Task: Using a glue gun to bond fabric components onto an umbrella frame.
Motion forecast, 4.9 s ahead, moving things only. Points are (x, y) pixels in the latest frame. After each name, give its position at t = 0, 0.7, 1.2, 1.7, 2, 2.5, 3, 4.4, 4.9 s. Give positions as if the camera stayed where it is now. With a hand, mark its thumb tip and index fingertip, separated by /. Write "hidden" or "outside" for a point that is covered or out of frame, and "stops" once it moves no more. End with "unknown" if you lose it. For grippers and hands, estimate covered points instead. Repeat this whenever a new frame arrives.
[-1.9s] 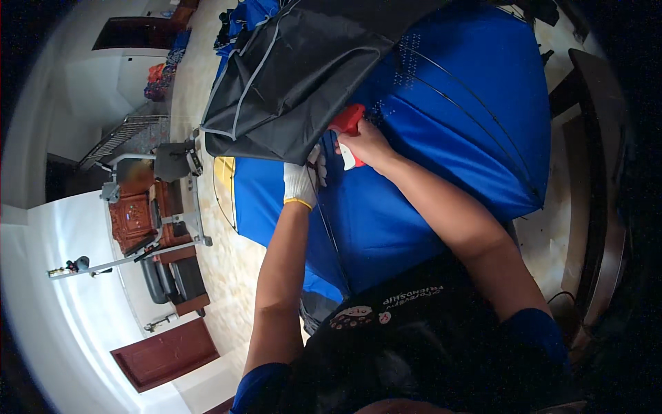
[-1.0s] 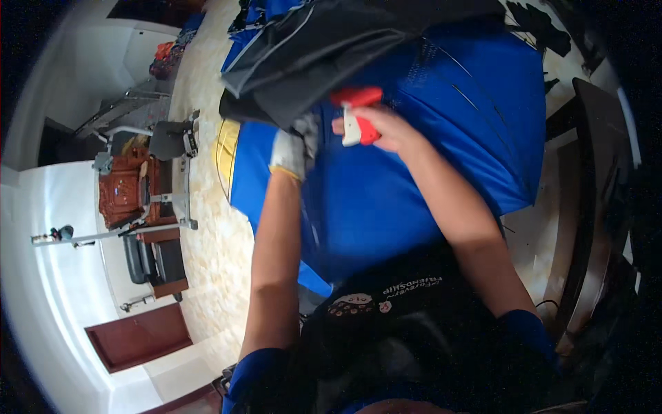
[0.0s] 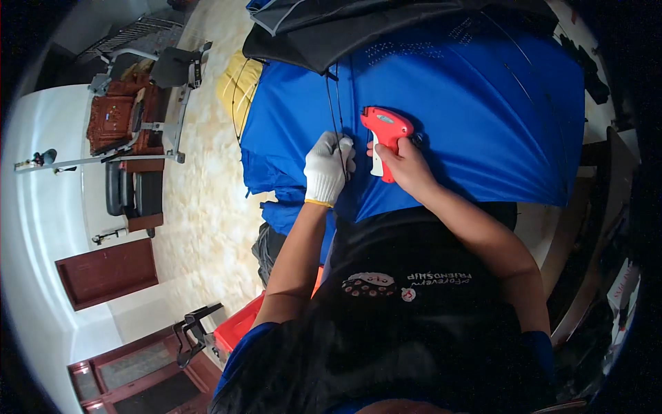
red and white tagging gun: (388, 132) (389, 135) (388, 136) (391, 139) (520, 153) (458, 180) (394, 205) (418, 59) (388, 93)
blue and black double-layer umbrella: (403, 93) (403, 93) (404, 94) (404, 93) (410, 81) (403, 86) (434, 98) (422, 91) (422, 102)
left hand: (348, 139)/(349, 144) (352, 141)/(355, 147) (353, 144)/(356, 151) (362, 145)/(365, 152) (314, 135)/(315, 122) (233, 129)/(226, 120) outside (366, 81)/(363, 82) (355, 95)/(352, 100)
right hand: (378, 146)/(375, 136) (380, 146)/(374, 141) (380, 147)/(374, 142) (377, 155)/(371, 159) (510, 160)/(480, 155) (442, 197)/(435, 170) (394, 228)/(391, 212) (411, 59)/(401, 59) (380, 101)/(378, 91)

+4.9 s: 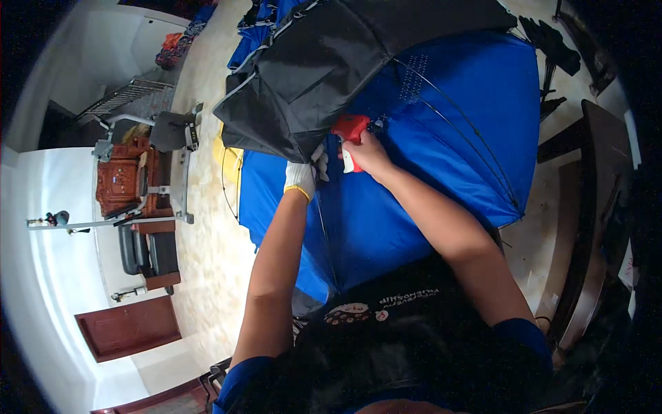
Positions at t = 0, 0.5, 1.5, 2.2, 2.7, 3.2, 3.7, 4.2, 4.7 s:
red and white tagging gun: (351, 135) (354, 135) (350, 107) (362, 186) (365, 187) (363, 187) (364, 184) (367, 185) (589, 160)
blue and black double-layer umbrella: (383, 135) (383, 135) (374, 131) (367, 144) (367, 144) (365, 141) (363, 141) (362, 143) (375, 123)
left hand: (321, 144)/(321, 149) (325, 146)/(325, 151) (295, 170)/(302, 169) (330, 196)/(333, 196) (331, 196)/(335, 199) (336, 196)/(339, 199) (336, 195)/(339, 199) (340, 194)/(344, 199) (279, 195)/(284, 182)
right hand: (345, 144)/(343, 134) (346, 144)/(342, 137) (344, 106)/(334, 106) (357, 202)/(352, 191) (357, 203)/(355, 194) (355, 200)/(353, 196) (356, 197)/(354, 192) (357, 202)/(353, 201) (564, 150)/(557, 132)

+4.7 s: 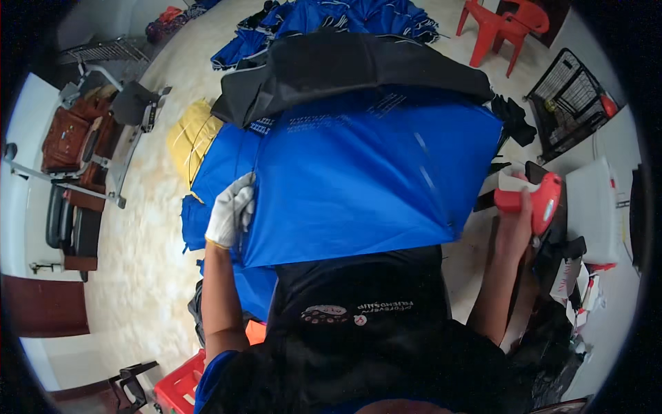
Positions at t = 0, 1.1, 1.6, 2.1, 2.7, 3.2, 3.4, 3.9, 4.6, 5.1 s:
red and white tagging gun: (536, 202) (365, 230) (375, 228) (360, 122) (333, 142) (336, 142) (337, 141) (337, 141) (342, 115) (336, 171)
blue and black double-layer umbrella: (357, 145) (365, 132) (358, 136) (360, 142) (357, 145) (359, 145) (359, 145) (359, 144) (363, 137) (344, 150)
left hand: (247, 188)/(251, 179) (253, 33)/(246, 28) (309, 91)/(312, 100) (315, 132)/(314, 137) (308, 144)/(305, 149) (309, 143)/(307, 147) (309, 143)/(307, 146) (309, 142)/(306, 147) (288, 127)/(290, 131) (298, 194)/(299, 199)
right hand: (516, 193)/(511, 180) (359, 255)/(345, 243) (373, 246)/(357, 234) (348, 119)/(342, 116) (325, 145)/(324, 137) (326, 145)/(324, 139) (327, 144)/(324, 138) (327, 145)/(323, 140) (337, 115)/(326, 114) (332, 175)/(325, 170)

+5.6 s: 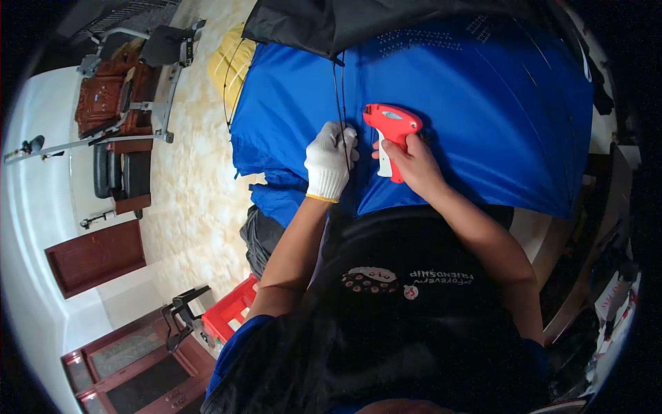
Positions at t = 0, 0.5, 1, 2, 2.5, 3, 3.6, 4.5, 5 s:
red and white tagging gun: (392, 130) (390, 129) (392, 130) (547, 154) (424, 186) (432, 174) (452, 48) (398, 63) (404, 68)
blue and black double-layer umbrella: (409, 83) (409, 81) (407, 83) (417, 69) (443, 68) (447, 61) (424, 61) (445, 72) (445, 70)
left hand: (351, 130)/(351, 133) (356, 134)/(354, 138) (359, 137)/(360, 142) (239, 116)/(241, 107) outside (299, 4)/(292, 10) (373, 23)/(372, 20) (364, 60)/(364, 63) (369, 60)/(367, 65)
right hand: (385, 141)/(380, 133) (381, 141)/(376, 134) (383, 141)/(377, 137) (545, 155)/(536, 129) (410, 209)/(404, 191) (419, 193)/(410, 173) (449, 45)/(432, 46) (389, 71)/(387, 59) (392, 74)/(395, 65)

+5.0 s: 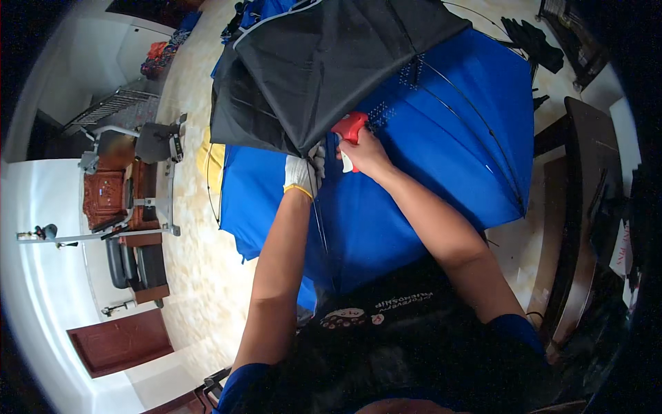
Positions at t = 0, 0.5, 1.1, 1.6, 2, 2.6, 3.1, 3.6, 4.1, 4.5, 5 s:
red and white tagging gun: (350, 134) (353, 133) (351, 130) (339, 114) (353, 178) (355, 184) (354, 186) (355, 185) (352, 186) (453, 163) (440, 190)
blue and black double-layer umbrella: (374, 126) (378, 124) (374, 127) (352, 138) (347, 140) (347, 142) (346, 141) (345, 141) (344, 143) (331, 141) (344, 131)
left hand: (318, 138)/(318, 142) (319, 139)/(322, 140) (314, 130)/(318, 134) (289, 187)/(298, 186) (317, 195)/(322, 197) (321, 198)/(324, 199) (325, 200)/(328, 201) (326, 200)/(330, 201) (332, 201)/(336, 204) (285, 206)/(287, 192) (214, 202)/(197, 191)
right hand: (340, 143)/(342, 133) (342, 143)/(339, 134) (340, 143)/(335, 136) (334, 119)/(325, 119) (351, 191)/(343, 182) (352, 199)/(346, 190) (348, 200)/(343, 195) (350, 199)/(345, 194) (348, 201)/(343, 196) (446, 180)/(433, 161) (434, 203)/(422, 182)

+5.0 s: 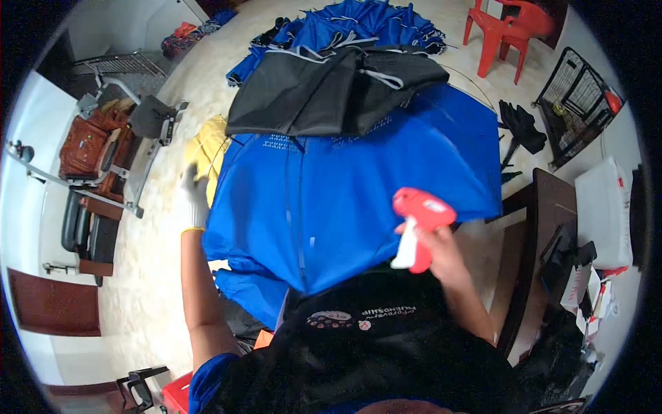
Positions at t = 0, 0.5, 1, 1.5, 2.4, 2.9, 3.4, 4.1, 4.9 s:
red and white tagging gun: (422, 219) (385, 239) (391, 220) (388, 246) (379, 151) (346, 153) (339, 162) stops
blue and black double-layer umbrella: (352, 155) (364, 149) (360, 145) (347, 154) (352, 169) (352, 162) (350, 163) (353, 165) (355, 164)
left hand: (209, 182)/(197, 165) (313, 94)/(317, 82) (257, 135)/(246, 133) (305, 122)/(310, 125) (314, 139)/(316, 140) (311, 159)/(313, 159) (310, 159)/(311, 161) (313, 161)/(311, 161) (307, 155)/(305, 161)
right hand: (416, 228)/(408, 211) (376, 253)/(366, 239) (382, 230)/(373, 216) (381, 261)/(363, 250) (372, 156)/(365, 159) (335, 152)/(331, 151) (329, 159)/(327, 159) stops

